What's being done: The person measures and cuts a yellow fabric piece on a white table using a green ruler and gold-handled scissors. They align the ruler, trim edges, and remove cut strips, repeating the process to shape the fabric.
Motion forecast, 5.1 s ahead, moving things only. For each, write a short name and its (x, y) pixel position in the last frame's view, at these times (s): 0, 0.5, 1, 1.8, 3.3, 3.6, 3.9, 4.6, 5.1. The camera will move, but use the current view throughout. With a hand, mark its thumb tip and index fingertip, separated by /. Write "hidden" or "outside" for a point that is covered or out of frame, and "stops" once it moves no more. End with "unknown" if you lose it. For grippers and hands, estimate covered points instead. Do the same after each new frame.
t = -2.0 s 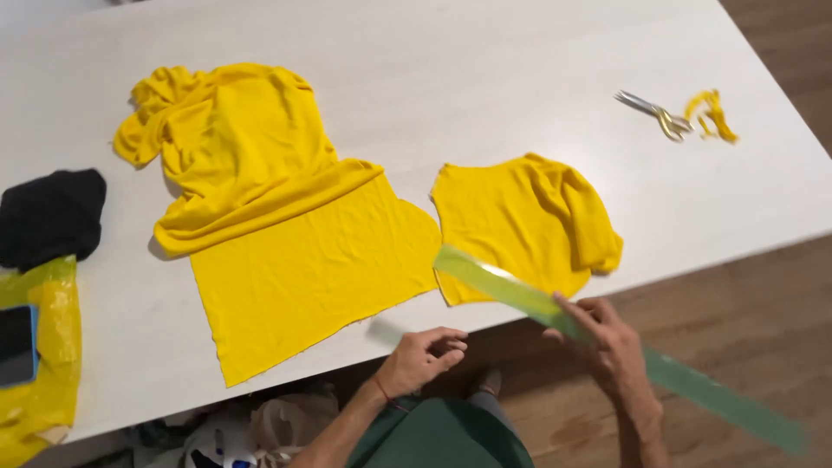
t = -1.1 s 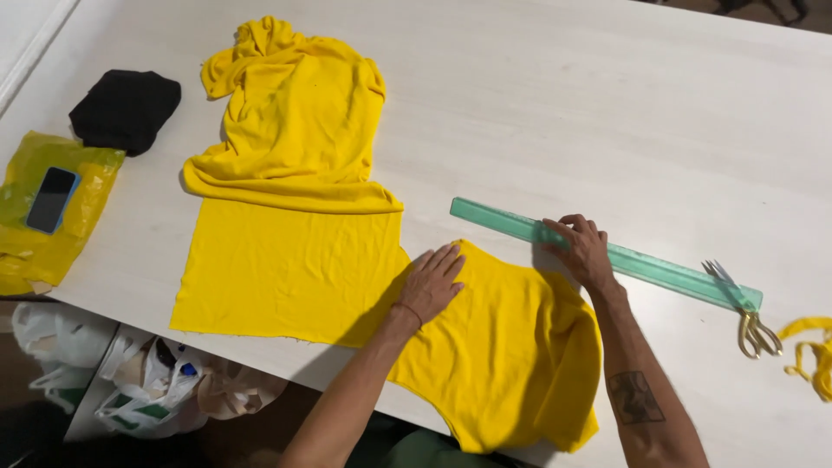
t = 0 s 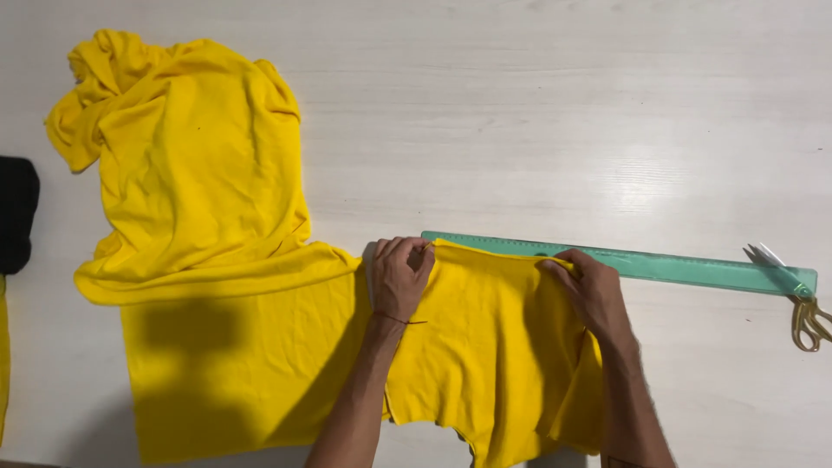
small cut yellow fabric piece: (494, 348) (492, 342) (500, 342) (505, 338) stops
left hand: (430, 248)/(427, 246) (432, 249)/(431, 242) (459, 249)/(432, 245) (488, 291)/(485, 253) (498, 290)/(491, 246) stops
right hand: (543, 265)/(546, 265) (553, 253)/(559, 250) (565, 269)/(564, 263) (490, 298)/(503, 251) (483, 305)/(505, 246) (480, 308)/(501, 245) (492, 299)/(519, 245) stops

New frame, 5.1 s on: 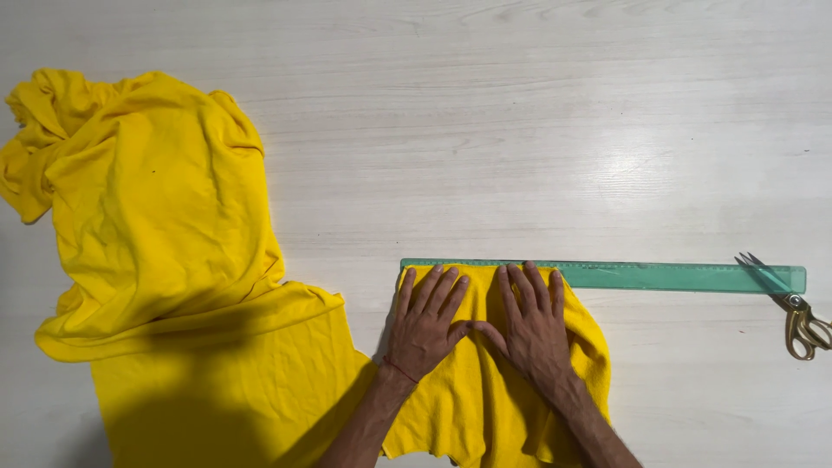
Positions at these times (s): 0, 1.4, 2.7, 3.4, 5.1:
small cut yellow fabric piece: (491, 372) (548, 439) (638, 443) (669, 454) (664, 429)
gold-handled scissors: (790, 302) (790, 302) (790, 302) (790, 302) outside
left hand: (477, 325)/(470, 280) (499, 426)/(495, 379) (556, 392)/(565, 358) (567, 433)/(576, 391) (412, 287)/(415, 257)
right hand: (474, 325)/(497, 270) (550, 406)/(570, 361) outside/(685, 438) (736, 435)/(739, 415) outside

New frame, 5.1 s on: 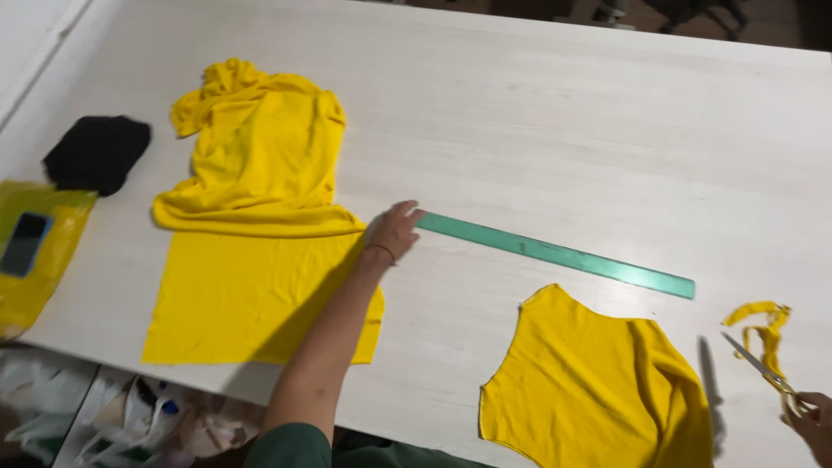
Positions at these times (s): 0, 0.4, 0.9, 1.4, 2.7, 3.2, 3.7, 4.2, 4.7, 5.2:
green transparent ruler: (547, 252) (551, 258) (552, 259) (573, 261) (563, 259) stops
small cut yellow fabric piece: (591, 390) (591, 390) (591, 390) (591, 390) (499, 327) (495, 326) (496, 326) (497, 329) (496, 324) (497, 322)
gold-handled scissors: (772, 378) (614, 375) (642, 301) (709, 281) (701, 272) stops
left hand: (418, 236)/(426, 215) (417, 240)/(423, 224) (419, 249)/(424, 231) (448, 252)/(455, 238) (428, 234)/(424, 237) (426, 233)/(421, 236) (436, 245)/(439, 237) (475, 275)/(470, 245) (483, 272)/(470, 240) (484, 269)/(470, 239)
right hand: (771, 394)/(784, 387) (621, 418)/(629, 382) (641, 339)/(650, 318) (699, 304)/(709, 296) (529, 248)/(533, 250) (525, 252)/(531, 253) (519, 251)/(524, 238) (513, 252)/(521, 256) (513, 247)/(522, 255) (515, 245)/(522, 250)

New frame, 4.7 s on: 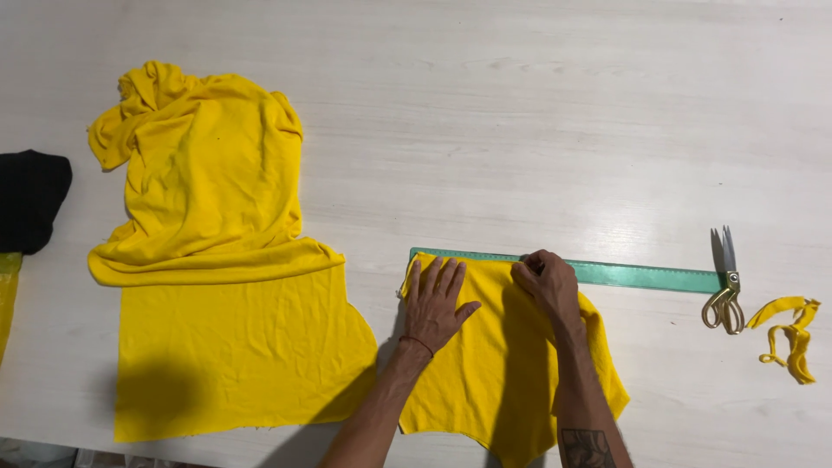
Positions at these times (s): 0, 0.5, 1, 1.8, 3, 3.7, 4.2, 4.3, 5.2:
left hand: (482, 304)/(464, 265) (483, 301)/(464, 263) (471, 296)/(458, 266) (469, 297)/(451, 265) (464, 293)/(445, 262) (462, 293)/(445, 262) (460, 292)/(443, 262) (460, 291)/(440, 263) (456, 287)/(431, 280)
right hand: (513, 266)/(523, 270) (515, 264)/(523, 267) (516, 265)/(524, 268) (519, 261)/(540, 268) (536, 266)/(544, 269) stops

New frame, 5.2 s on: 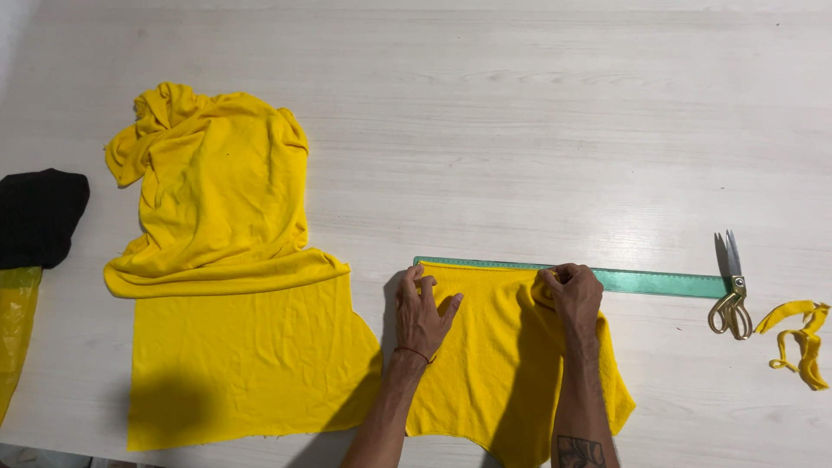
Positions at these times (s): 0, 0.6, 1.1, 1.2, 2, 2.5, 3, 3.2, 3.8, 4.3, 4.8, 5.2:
small cut yellow fabric piece: (508, 361) (508, 361) (507, 362) (506, 361) (544, 408) (591, 409) (589, 376) stops
gold-handled scissors: (733, 283) (733, 283) (733, 283) (733, 283) (733, 283) (733, 283) (731, 283) (706, 263) (546, 316) stops
left hand: (459, 295)/(436, 287) (458, 294)/(434, 286) (459, 296)/(436, 282) (458, 297)/(437, 279) (504, 393)/(495, 345) (530, 423)/(529, 371) (440, 432)/(427, 400) (401, 444)/(380, 408) (380, 452)/(378, 433) (286, 466)/(286, 458) (138, 462)/(138, 447) (129, 442)/(119, 434)
right hand: (540, 275)/(551, 275) (541, 275)/(552, 275) (538, 272)/(547, 273) (535, 271)/(545, 271) (559, 352)/(586, 338) (709, 313)/(718, 307) (725, 305)/(756, 300) (691, 304)/(718, 288) (565, 337)/(560, 324) (406, 431)/(397, 414) (374, 439)/(376, 426) (388, 426)/(394, 418)

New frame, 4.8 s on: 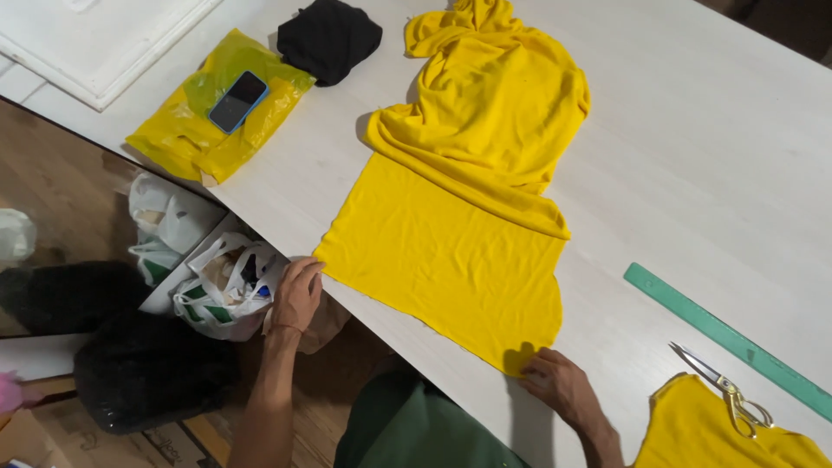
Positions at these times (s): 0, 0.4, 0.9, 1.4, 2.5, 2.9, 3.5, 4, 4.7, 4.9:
green transparent ruler: (777, 372) (777, 372) (744, 345) (726, 308) (434, 310) (434, 313) stops
left hand: (318, 276)/(324, 265) (317, 257)/(311, 246) (308, 260)/(301, 253) (319, 294)/(306, 291) (310, 258)/(309, 251) (309, 259)/(307, 245) (305, 257)/(306, 245) (304, 256)/(305, 244) (300, 260)/(294, 255) (353, 290)/(350, 287)
right hand: (519, 384)/(521, 376) (528, 382)/(530, 379) (697, 345)/(712, 322) (693, 285)/(693, 273) (352, 292)/(365, 263) (466, 325)/(478, 313) (544, 388)/(568, 380) (546, 394)/(569, 387) (765, 453)/(774, 435) (767, 444)/(761, 418)

